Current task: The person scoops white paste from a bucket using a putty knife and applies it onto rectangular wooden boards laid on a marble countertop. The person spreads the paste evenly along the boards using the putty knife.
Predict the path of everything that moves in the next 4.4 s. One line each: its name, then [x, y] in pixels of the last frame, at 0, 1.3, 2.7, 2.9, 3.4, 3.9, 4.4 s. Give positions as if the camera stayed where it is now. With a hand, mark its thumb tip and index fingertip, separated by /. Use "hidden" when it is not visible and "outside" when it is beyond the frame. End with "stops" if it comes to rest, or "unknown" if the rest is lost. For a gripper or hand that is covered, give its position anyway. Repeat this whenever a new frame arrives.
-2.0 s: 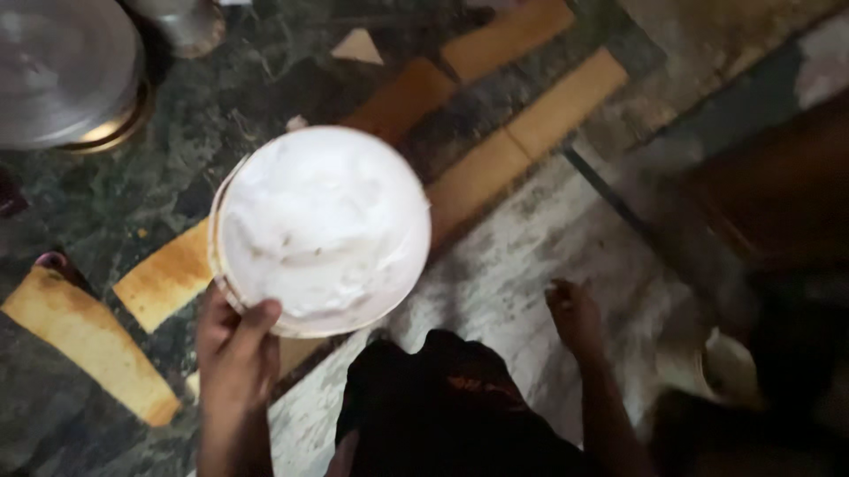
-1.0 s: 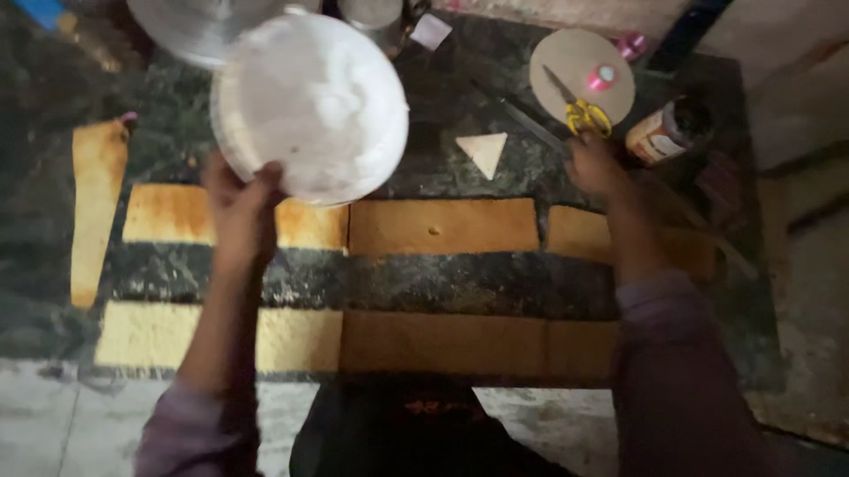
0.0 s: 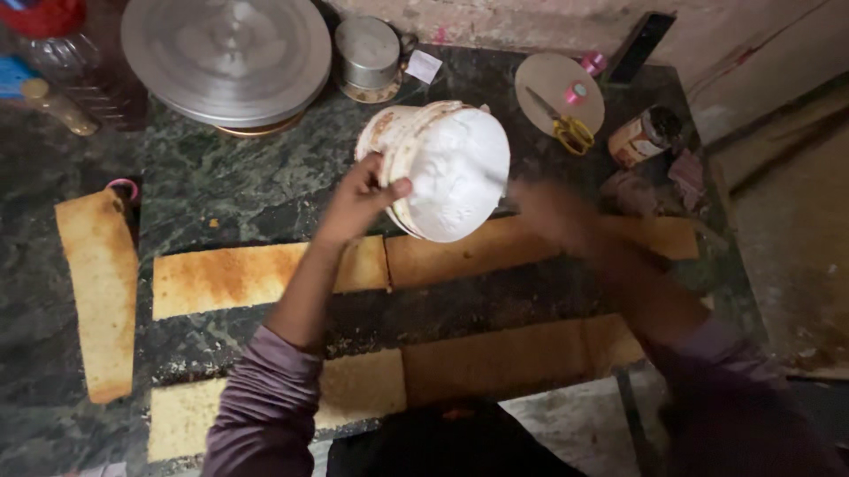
long palette knife with dark handle: [504, 183] [510, 198] [488, 218] [509, 203] [488, 228] [481, 208] [495, 248]
left hand: [410, 186]/[404, 167] [415, 197]/[407, 187] [434, 184]/[425, 171] [435, 179]/[420, 170] [431, 193]/[422, 177] [420, 188]/[405, 183] [417, 184]/[404, 178]
right hand: [499, 216]/[497, 212] [502, 227]/[499, 233] [501, 221]/[492, 222] [505, 223]/[492, 219] [501, 234]/[483, 213] [502, 242]/[485, 205] [500, 253]/[497, 258]

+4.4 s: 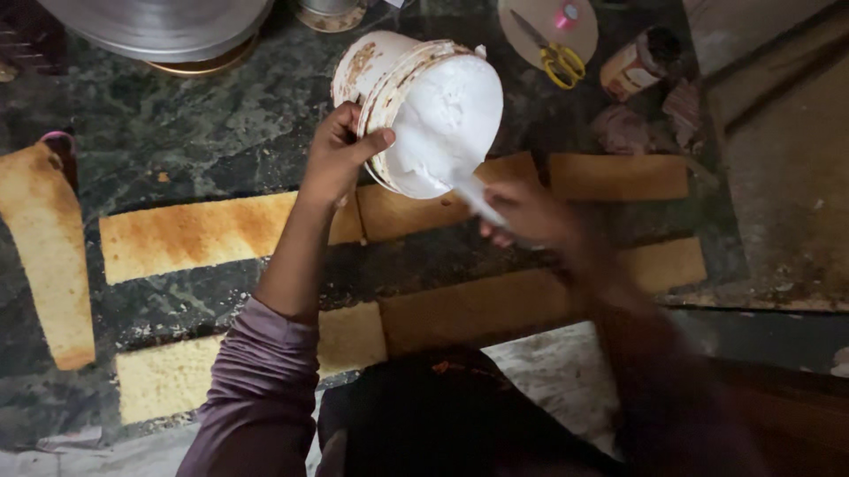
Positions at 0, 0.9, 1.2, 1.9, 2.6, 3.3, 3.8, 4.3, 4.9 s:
white plastic bucket: [419, 111] [335, 139] [123, 284] outside outside outside outside outside outside
long palette knife with dark handle: [478, 201] [420, 249] [365, 311] [228, 300] [244, 351] [336, 362] [287, 298] [279, 291] [254, 414]
left hand: [386, 137]/[372, 131] [326, 190]/[293, 181] [111, 347]/[78, 340] outside outside outside outside outside outside
right hand: [483, 206]/[481, 212] [455, 270]/[431, 248] [410, 312]/[380, 305] [272, 305]/[243, 297] [288, 320]/[256, 329] [371, 338]/[351, 339] [336, 299]/[308, 292] [334, 298]/[317, 294] [306, 357]/[270, 379]

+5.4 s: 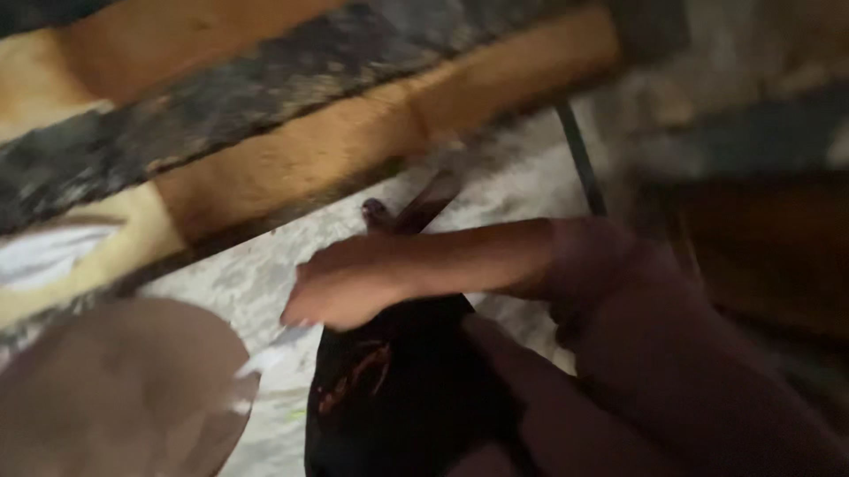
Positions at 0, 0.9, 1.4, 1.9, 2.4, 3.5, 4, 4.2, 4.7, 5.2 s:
white plastic bucket: [119, 395] [186, 249] [158, 381] [133, 432] [124, 390] [142, 352] [144, 351] [130, 371] [88, 439] [130, 380]
long palette knife with dark handle: [272, 354] [361, 226] [271, 158] [296, 173] [314, 275] [272, 252] [335, 281] [335, 228] [335, 164] [324, 193]
left hand: [150, 338]/[123, 331] [161, 339]/[151, 335] [151, 442]/[157, 442] outside [174, 449]/[135, 437] [200, 432]/[155, 426] [202, 430]/[161, 422] [181, 447]/[138, 445] outside [174, 451]/[123, 441]
right hand: [327, 313]/[313, 321] [414, 216]/[393, 216] [356, 184]/[319, 165] [350, 175]/[327, 167] [369, 220]/[326, 251] [351, 245]/[308, 247] [366, 257]/[344, 254] [390, 218]/[362, 209] [396, 172]/[370, 158] [403, 187]/[369, 177]

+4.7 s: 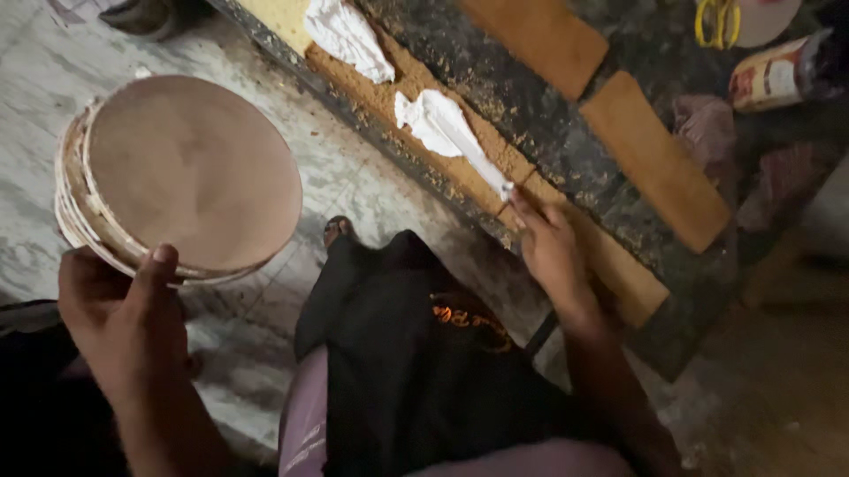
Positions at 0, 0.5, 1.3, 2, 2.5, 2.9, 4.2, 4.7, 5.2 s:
white plastic bucket: [180, 182] [278, 178] [387, 135] [388, 104] [333, 179] [345, 198] [449, 134] [338, 135] [313, 159]
long palette knife with dark handle: [494, 176] [506, 193] [521, 194] [463, 260] [592, 138] [594, 118] [489, 259] [628, 189] [607, 192]
left hand: [165, 256]/[125, 244] [253, 258]/[223, 213] [358, 288]/[330, 234] [328, 214]/[314, 190] [317, 245]/[294, 232] [335, 256]/[311, 245] [416, 258]/[380, 203] [321, 227]/[275, 210] [310, 241]/[277, 237]
right hand: [526, 222]/[520, 197] [566, 244]/[551, 215] [557, 238]/[541, 210] [517, 282]/[487, 264] [608, 199]/[610, 170] [621, 180]/[607, 173] [536, 288]/[510, 268] [643, 261]/[642, 232] [635, 248]/[625, 231]

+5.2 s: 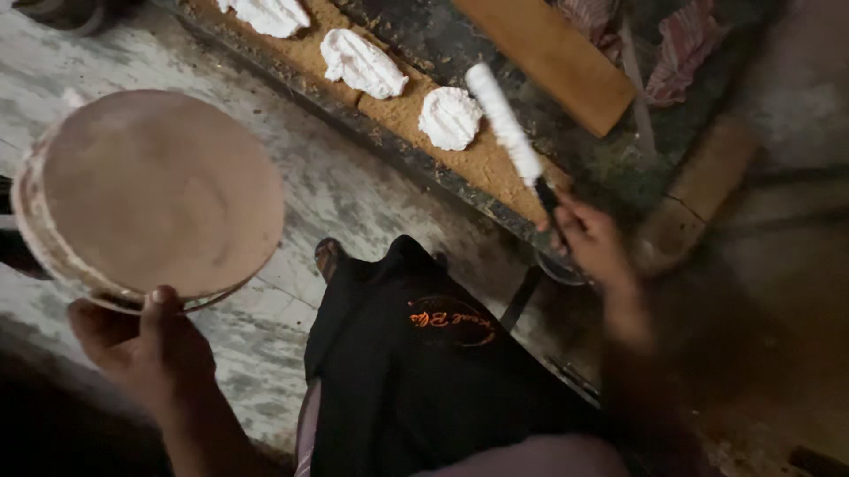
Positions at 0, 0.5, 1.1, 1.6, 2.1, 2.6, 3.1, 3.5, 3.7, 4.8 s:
white plastic bucket: [150, 201] [262, 172] [303, 179] [256, 170] [316, 189] [455, 231] [447, 244] [410, 269] [339, 242] outside
long palette knife with dark handle: [525, 159] [433, 162] [436, 225] [556, 236] [585, 207] [490, 254] [457, 269] [529, 308] [593, 300] [618, 272]
left hand: [166, 291]/[127, 295] [267, 293]/[229, 251] [300, 297]/[267, 257] [223, 273]/[158, 234] [237, 290]/[169, 253] [333, 288]/[302, 211] [327, 297]/[298, 219] [287, 321]/[244, 233] [251, 313]/[218, 273] outside
right hand: [563, 214]/[552, 196] [520, 195]/[473, 174] [485, 234]/[464, 224] [584, 285]/[575, 261] [610, 272]/[611, 244] [539, 300]/[537, 275] [547, 318]/[535, 312] [565, 329]/[562, 345] [618, 340]/[606, 362] [592, 299]/[595, 302]

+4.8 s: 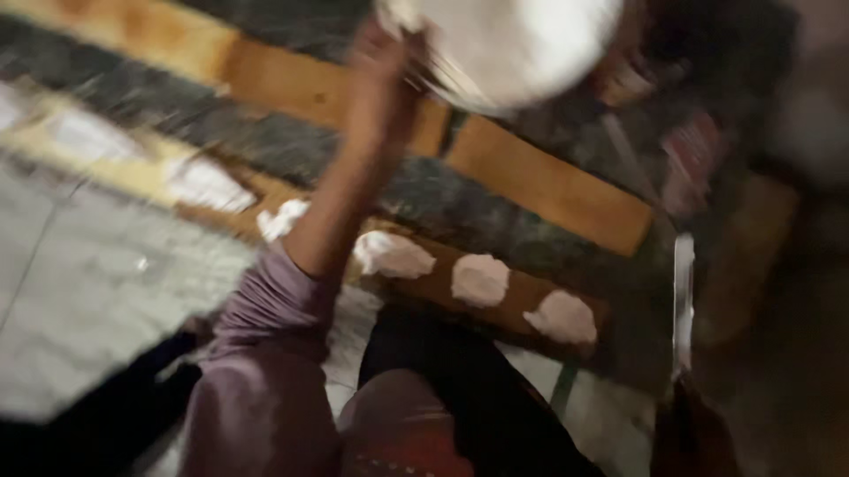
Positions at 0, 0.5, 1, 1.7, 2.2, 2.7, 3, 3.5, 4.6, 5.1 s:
white plastic bucket: [501, 37] outside outside stops
long palette knife with dark handle: [683, 344] [670, 374] [611, 317] [599, 323] [583, 328] [597, 331] [585, 326] [600, 335] [617, 347] [638, 330]
left hand: [409, 37]/[407, 24] outside [417, 232]/[414, 223] [434, 278]/[431, 269] [427, 254]/[424, 242] [431, 262]/[428, 251] stops
right hand: [662, 375]/[667, 377] [618, 422]/[635, 423] [604, 369]/[615, 357] [592, 358]/[602, 347] [585, 364]/[594, 355] [591, 366]/[603, 352] [587, 362]/[595, 351] [585, 364]/[596, 349] [601, 372]/[613, 361] [623, 363]/[629, 353]

